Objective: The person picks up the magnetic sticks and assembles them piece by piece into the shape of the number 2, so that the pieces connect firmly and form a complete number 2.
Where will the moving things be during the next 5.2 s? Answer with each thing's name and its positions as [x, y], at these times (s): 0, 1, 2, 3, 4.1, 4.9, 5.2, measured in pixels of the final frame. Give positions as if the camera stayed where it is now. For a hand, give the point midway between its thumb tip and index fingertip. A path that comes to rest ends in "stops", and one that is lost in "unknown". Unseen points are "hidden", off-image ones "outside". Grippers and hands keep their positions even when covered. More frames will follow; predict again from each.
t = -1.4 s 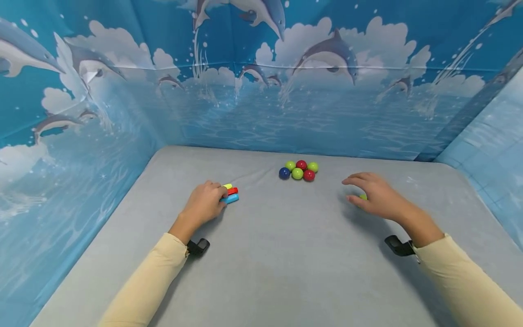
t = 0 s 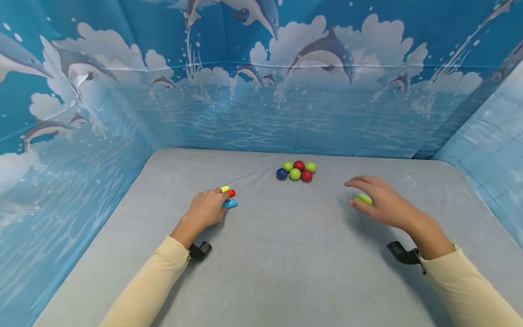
light blue magnetic stick: [230, 204] [228, 211] [258, 208] [293, 202] stops
red magnetic ball: [306, 176] [306, 176] [306, 176] [306, 176] [310, 177] [315, 198] [314, 198]
left hand: [236, 206] [234, 213] [265, 209] [301, 203] stops
right hand: [355, 195] [353, 198] [334, 191] [328, 182] [316, 177] [322, 198] [320, 198]

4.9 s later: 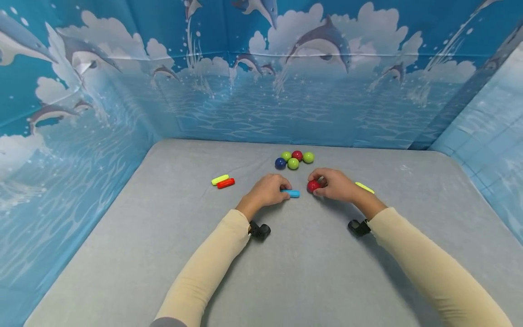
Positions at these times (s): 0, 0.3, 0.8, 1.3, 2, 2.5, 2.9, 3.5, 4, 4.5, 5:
left hand: [299, 193] [299, 194] [299, 193] [298, 194] [298, 194] [297, 194] [298, 189] [300, 187] [303, 187] [303, 185] [287, 166]

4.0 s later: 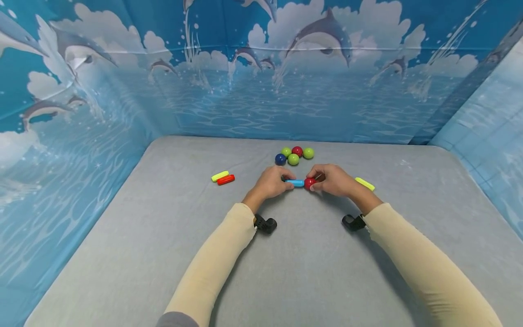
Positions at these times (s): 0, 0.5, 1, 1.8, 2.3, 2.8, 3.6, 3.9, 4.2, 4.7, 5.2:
dark blue magnetic ball: [280, 159] [280, 159] [280, 159] [281, 159] [282, 159] [277, 161] [262, 179] [263, 180] [269, 179] [276, 180] [278, 181]
left hand: [303, 184] [303, 182] [287, 163] [286, 153] [289, 158] [287, 160] [272, 178] [273, 179] [279, 178] [286, 178] [288, 180]

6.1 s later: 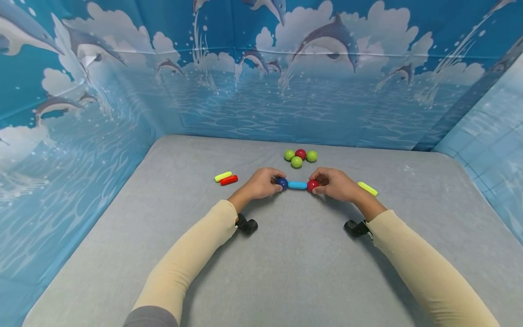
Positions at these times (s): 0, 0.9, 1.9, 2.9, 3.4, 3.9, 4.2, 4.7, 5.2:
neon yellow magnetic stick: hidden [361, 192] [361, 196] [322, 202] [315, 201] stops
left hand: [292, 183] [314, 182] [316, 185] stops
right hand: [319, 186] [360, 182] [374, 189] [329, 198] [324, 197] [322, 195] [321, 195] [324, 194] [336, 170]

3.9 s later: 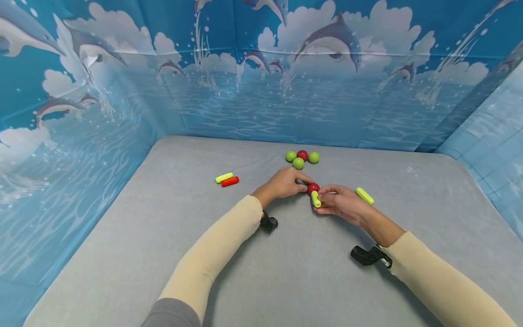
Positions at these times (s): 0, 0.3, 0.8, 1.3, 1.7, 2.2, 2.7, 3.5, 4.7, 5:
lime green magnetic ball: [314, 157] [314, 157] [314, 157] [314, 157] [314, 157] [318, 162] [319, 165] [335, 173] [334, 217] [332, 217]
right hand: [325, 196] [324, 196] [327, 195] [338, 171] [324, 157] [327, 162] [326, 165] [342, 175] [341, 217] [339, 217]

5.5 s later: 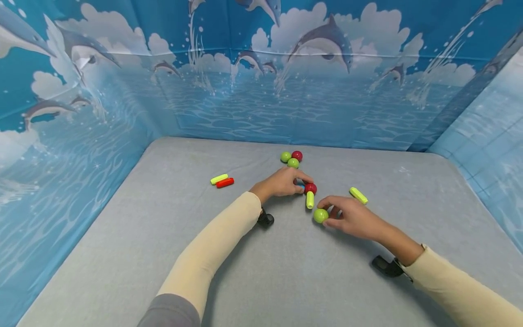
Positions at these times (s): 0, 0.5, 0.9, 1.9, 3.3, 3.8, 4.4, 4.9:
left hand: [317, 186] [316, 186] [317, 186] [313, 184] [289, 180] [268, 180] [224, 173] [226, 178]

